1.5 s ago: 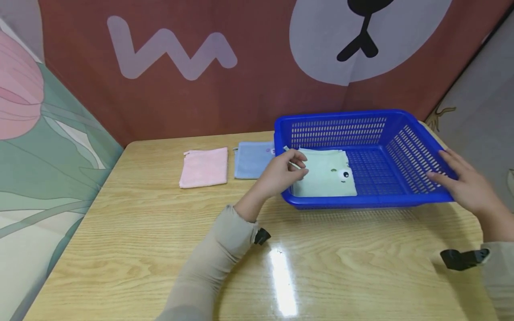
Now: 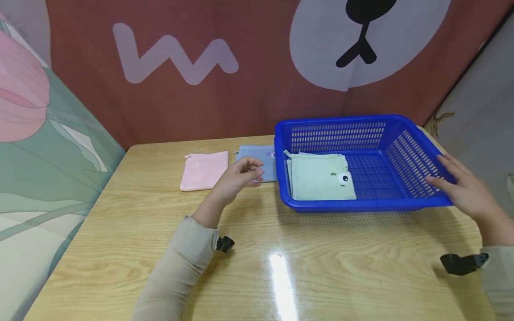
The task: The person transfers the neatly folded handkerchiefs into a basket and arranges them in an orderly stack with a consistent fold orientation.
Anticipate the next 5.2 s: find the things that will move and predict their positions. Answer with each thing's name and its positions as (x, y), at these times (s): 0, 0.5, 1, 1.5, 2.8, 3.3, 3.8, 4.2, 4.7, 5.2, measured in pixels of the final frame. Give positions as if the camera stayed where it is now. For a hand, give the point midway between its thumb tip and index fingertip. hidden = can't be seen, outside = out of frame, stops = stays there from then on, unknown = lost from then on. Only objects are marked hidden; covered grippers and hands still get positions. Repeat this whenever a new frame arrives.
left hand: (265, 169) (250, 170) (239, 168) (226, 167) (206, 167) (198, 168) (189, 169) (186, 172) stops

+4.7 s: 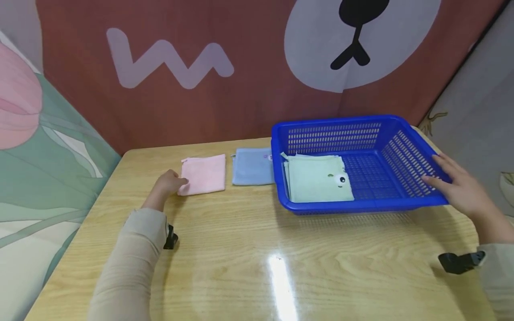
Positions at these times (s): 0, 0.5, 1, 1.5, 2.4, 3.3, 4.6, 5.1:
pink folded handkerchief: (202, 174) (202, 174) (202, 174) (202, 174) (204, 173) (207, 171) (211, 161) (216, 157)
left hand: (183, 180) (182, 177) (184, 178) (186, 178) (189, 180) (192, 169) (199, 151) (202, 148)

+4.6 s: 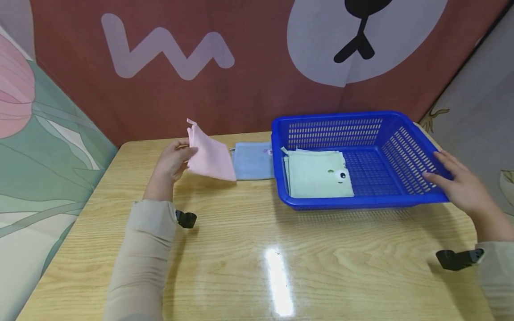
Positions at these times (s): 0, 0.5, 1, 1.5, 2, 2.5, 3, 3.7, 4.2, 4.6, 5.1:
pink folded handkerchief: (210, 155) (215, 151) (222, 149) (231, 147) (240, 146) (251, 147) (261, 147) (274, 147) (284, 149) (289, 153) (295, 156)
left hand: (198, 144) (201, 141) (206, 138) (214, 135) (223, 134) (233, 133) (244, 134) (258, 134) (270, 135) (275, 138) (281, 140)

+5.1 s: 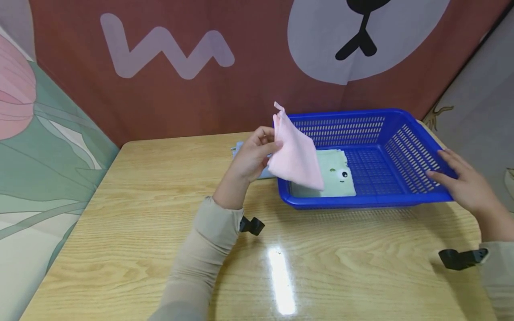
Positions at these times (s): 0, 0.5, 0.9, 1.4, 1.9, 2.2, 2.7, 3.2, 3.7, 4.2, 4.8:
pink folded handkerchief: (296, 155) (303, 157) (310, 159) (318, 160) (324, 161) (329, 161) (330, 161) (330, 164) (326, 167) (325, 170) (322, 170)
left hand: (282, 139) (290, 141) (298, 144) (306, 145) (312, 146) (317, 147) (319, 148) (318, 150) (308, 154) (304, 156) (303, 160)

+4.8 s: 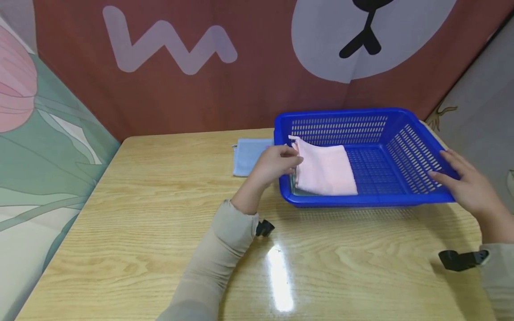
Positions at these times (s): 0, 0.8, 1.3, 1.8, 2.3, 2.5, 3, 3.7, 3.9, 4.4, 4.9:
left hand: (304, 158) (290, 155) (279, 152) (266, 154) (258, 156) (256, 157) (251, 158) (241, 158) (239, 160) (236, 159) (239, 163)

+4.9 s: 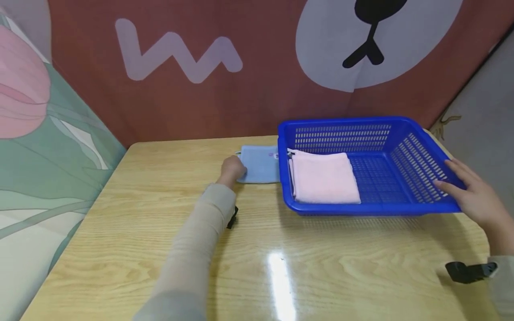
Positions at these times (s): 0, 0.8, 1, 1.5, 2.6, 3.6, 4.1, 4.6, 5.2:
light blue folded handkerchief: (260, 164) (261, 164) (262, 164) (261, 163) (259, 158) (253, 144) (247, 135) (252, 129) (274, 134)
left hand: (243, 169) (246, 169) (246, 168) (246, 166) (248, 150) (241, 136) (234, 127) (236, 121) (256, 126)

